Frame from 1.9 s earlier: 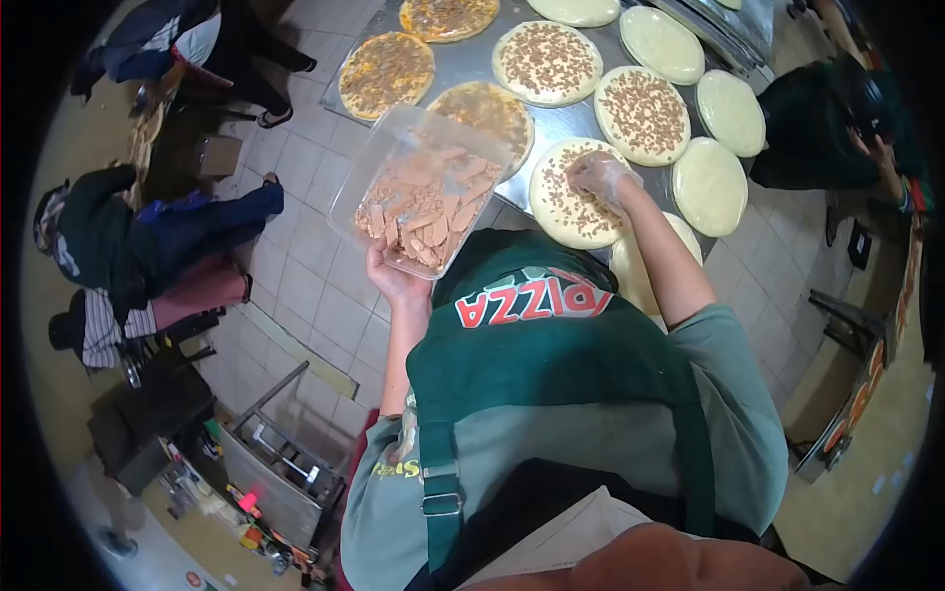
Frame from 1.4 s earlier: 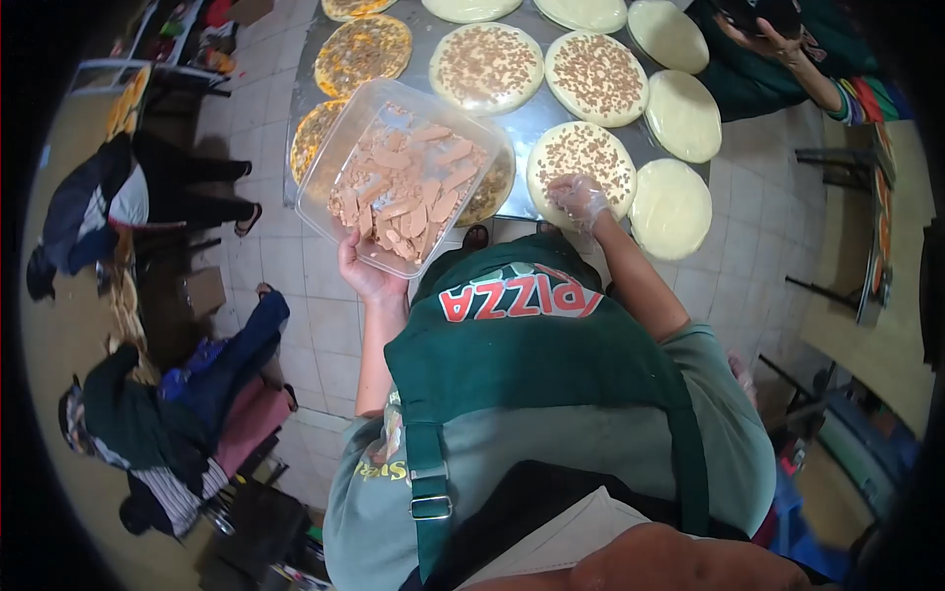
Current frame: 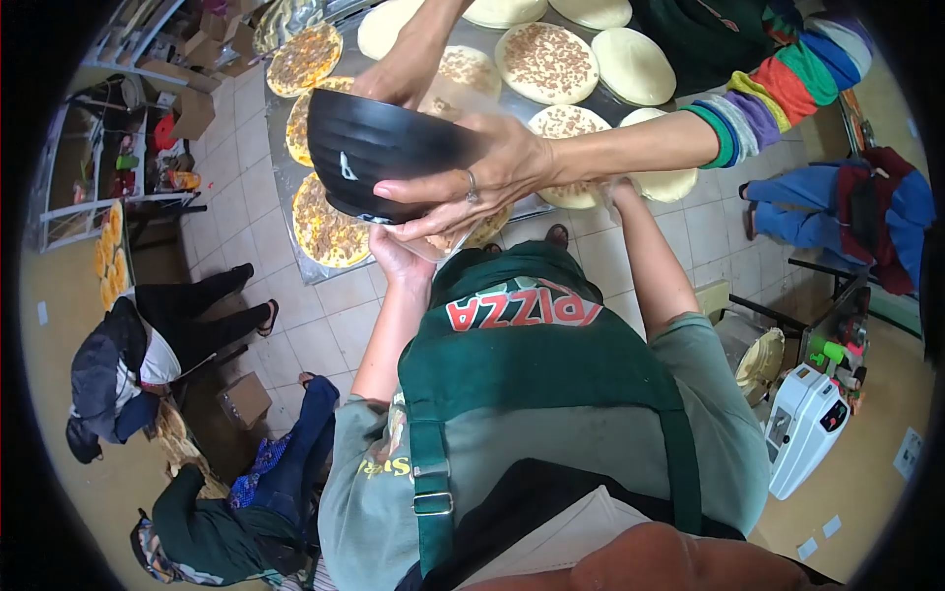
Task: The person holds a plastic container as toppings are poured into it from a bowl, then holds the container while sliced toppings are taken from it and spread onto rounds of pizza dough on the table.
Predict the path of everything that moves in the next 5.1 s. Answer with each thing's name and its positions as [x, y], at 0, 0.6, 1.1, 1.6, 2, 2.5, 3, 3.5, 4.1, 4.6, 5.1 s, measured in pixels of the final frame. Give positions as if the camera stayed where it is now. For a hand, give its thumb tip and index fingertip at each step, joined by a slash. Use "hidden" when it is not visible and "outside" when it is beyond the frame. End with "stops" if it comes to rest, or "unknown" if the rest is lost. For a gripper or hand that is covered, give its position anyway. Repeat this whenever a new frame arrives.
clear plastic container of sliced sausage: [440, 170] [499, 140] [488, 149] [494, 176] [497, 190] [502, 200] [512, 174] [516, 162] [402, 169] [412, 164] [408, 174]
left hand: [380, 213]/[407, 183] [403, 175]/[432, 153] [421, 175]/[443, 159] [427, 173]/[455, 159] [437, 178]/[467, 165] [442, 174]/[473, 167] [466, 196]/[478, 187] [472, 191]/[475, 161] [373, 221]/[359, 191] [379, 212]/[375, 184] [369, 224]/[367, 194]
right hand: [581, 166]/[581, 164] [588, 174]/[591, 161] [599, 179]/[601, 158] [505, 196]/[482, 192] [504, 179]/[496, 199] [528, 175]/[511, 184] [494, 207]/[488, 189] [541, 169]/[524, 159] [593, 149]/[590, 145] [612, 182]/[609, 172] [595, 196]/[593, 193]

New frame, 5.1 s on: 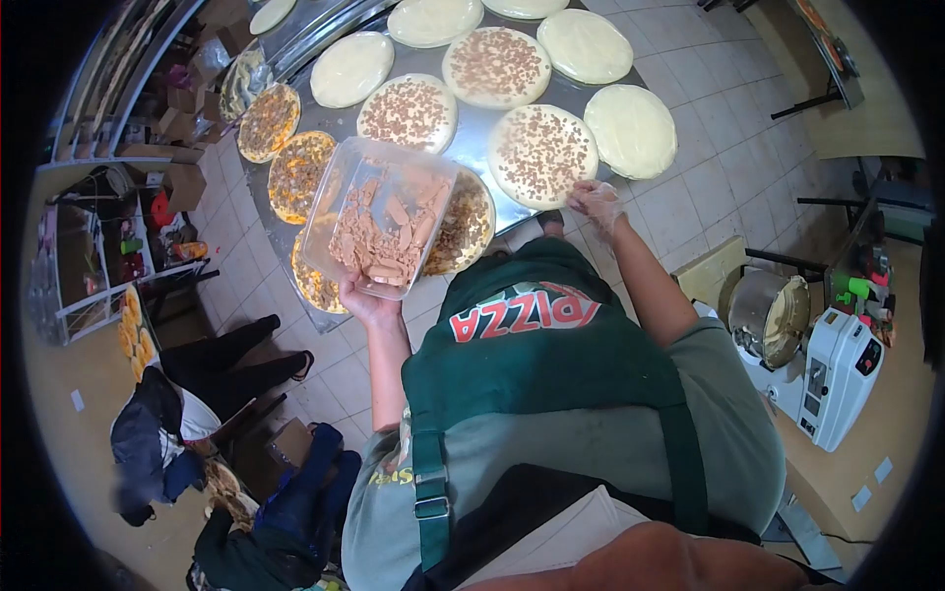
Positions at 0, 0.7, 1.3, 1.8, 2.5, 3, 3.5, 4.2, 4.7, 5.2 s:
clear plastic container of sliced sausage: [381, 217] [374, 221] [371, 221] [363, 240] [365, 254] [366, 252] [369, 250] [413, 239] [434, 233] [448, 229]
left hand: [355, 272]/[349, 244] [352, 277]/[348, 248] [354, 278]/[346, 248] [356, 300]/[343, 272] [361, 313]/[353, 285] [361, 312]/[351, 285] [357, 308]/[351, 277] [382, 295]/[374, 262] [400, 281]/[396, 253] [414, 279]/[404, 244]
right hand: [571, 191]/[569, 188] [597, 172]/[595, 169] [596, 145]/[594, 143] [574, 117]/[567, 118] [540, 113]/[536, 115] [532, 129]/[528, 127] [511, 149]/[501, 146] [442, 275]/[438, 259] [445, 247]/[439, 234] [465, 284]/[457, 278]

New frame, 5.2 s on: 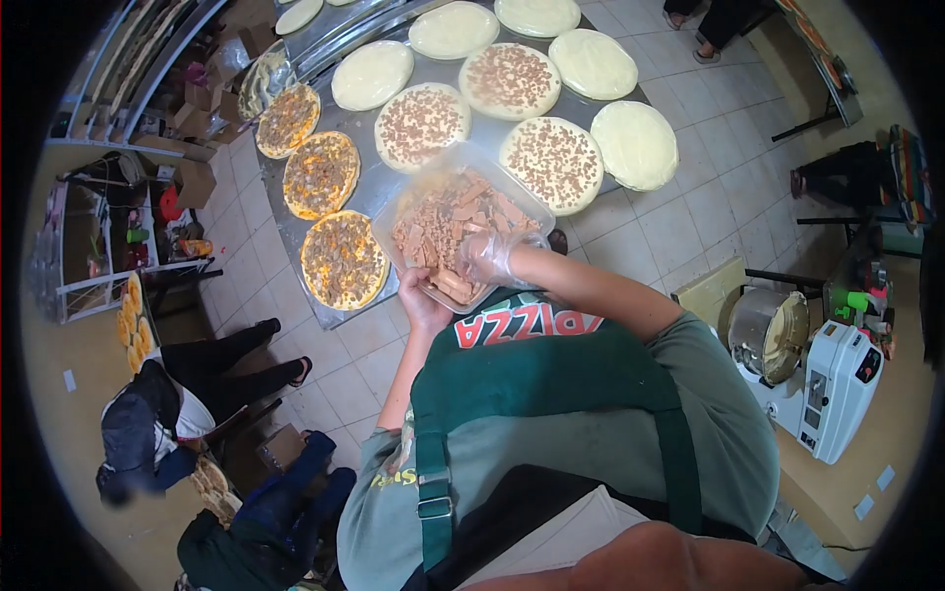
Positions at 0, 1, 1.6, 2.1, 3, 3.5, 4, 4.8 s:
clear plastic container of sliced sausage: [461, 226] [411, 235] [403, 237] [407, 235] [502, 220] [563, 227] [494, 193] [360, 256]
left hand: [425, 273]/[417, 240] [384, 284]/[379, 257] [376, 287]/[371, 261] [380, 286]/[372, 257] [435, 237]/[455, 219] [556, 219]/[565, 192] [437, 223]/[444, 197] [345, 308]/[339, 279]
right hand: [475, 282]/[466, 276] [579, 177]/[578, 174] [531, 186]/[534, 187] [545, 190]/[547, 190] [510, 224]/[510, 223] [522, 204]/[523, 203] [553, 212]/[549, 203] [536, 189]/[537, 188]

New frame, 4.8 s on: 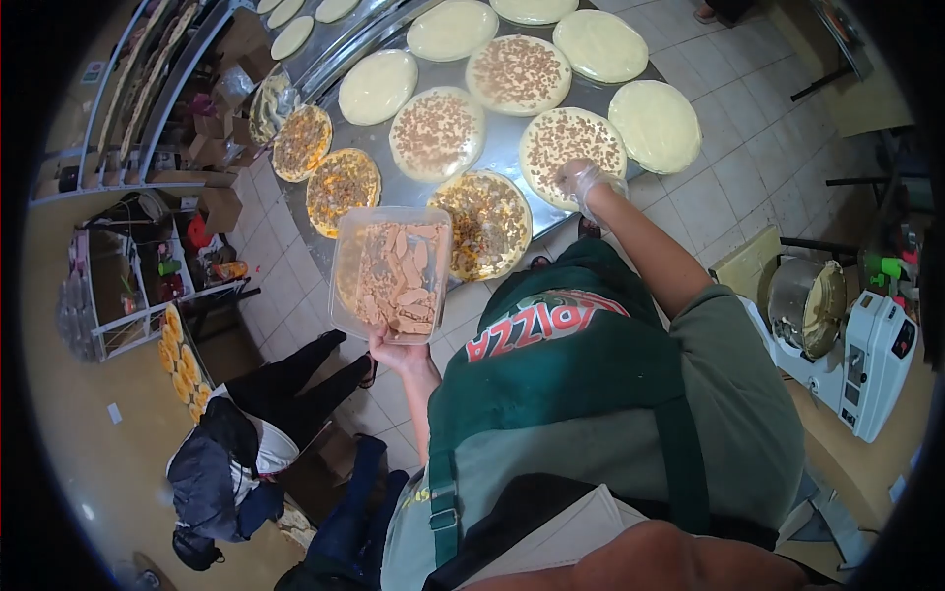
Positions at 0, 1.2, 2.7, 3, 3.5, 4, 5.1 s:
clear plastic container of sliced sausage: [391, 273] [716, 216] [810, 131] [792, 97] [747, 61] [698, 85] [698, 161]
left hand: [382, 326]/[373, 297] [682, 252]/[661, 191] [795, 120]/[779, 99] [776, 93]/[757, 76] [753, 84]/[716, 67] [715, 121]/[672, 116] [745, 183]/[718, 193]
right hand: [560, 182]/[560, 180] [726, 212]/[723, 195] [790, 163]/[785, 156] [786, 119]/[777, 111] [764, 30]/[755, 33] [697, 26]/[685, 33] [562, 38]/[555, 42]

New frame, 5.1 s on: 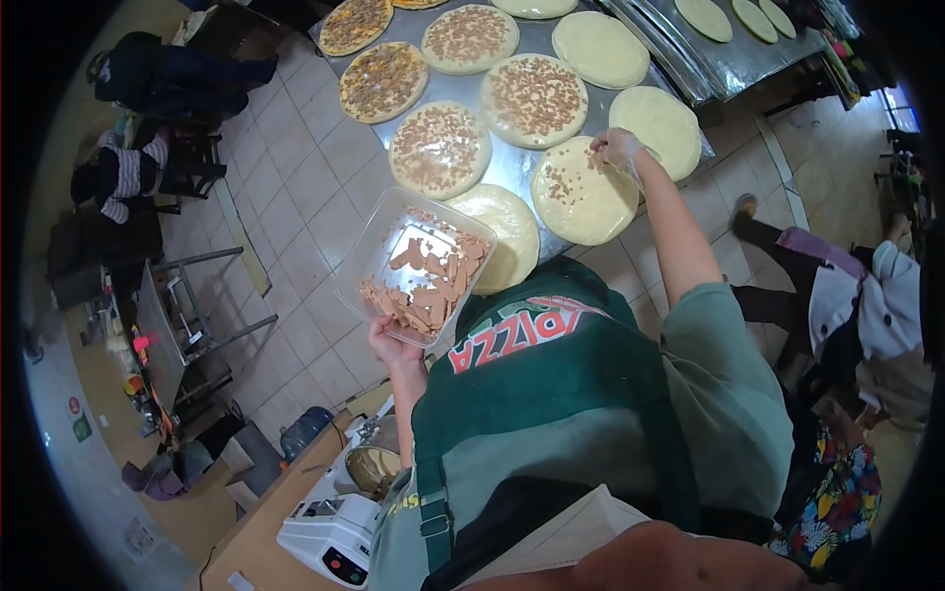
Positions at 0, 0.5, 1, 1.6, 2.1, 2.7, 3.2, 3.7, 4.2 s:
clear plastic container of sliced sausage: [416, 267] [422, 255] [424, 247] [438, 227] [466, 229] [497, 242] [484, 221] [489, 211] [475, 209]
left hand: [387, 315]/[387, 289] [390, 306]/[376, 276] [382, 292]/[378, 261] [399, 269]/[384, 233] [416, 262]/[421, 230] [435, 247]/[448, 226] [423, 229]/[438, 210] [430, 231]/[433, 207] [421, 235]/[412, 211]
right hand: [594, 157]/[590, 150] [586, 147]/[584, 138] [615, 169]/[619, 164] [541, 196]/[532, 184] [488, 260]/[486, 251] [450, 253]/[444, 232] [497, 245]/[481, 227] [462, 273]/[453, 255] [475, 275]/[486, 263]

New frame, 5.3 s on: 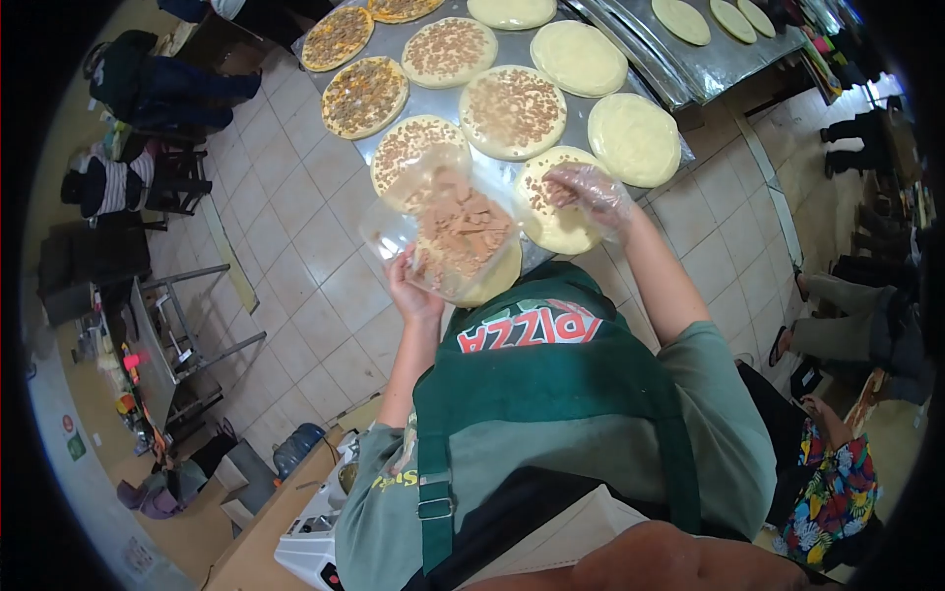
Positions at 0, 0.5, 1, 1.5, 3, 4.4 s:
clear plastic container of sliced sausage: [443, 229] [379, 275] [380, 280] [369, 271] [373, 246] [369, 282]
left hand: [405, 258]/[405, 246] [354, 327]/[366, 306] [355, 331]/[365, 309] [339, 322]/[352, 300] [336, 290]/[352, 271] [352, 336]/[361, 314]
right hand: [552, 182]/[546, 182] [536, 169]/[531, 162] [556, 159]/[555, 151] [585, 156]/[582, 152] [616, 213]/[617, 209] [492, 177]/[491, 177]

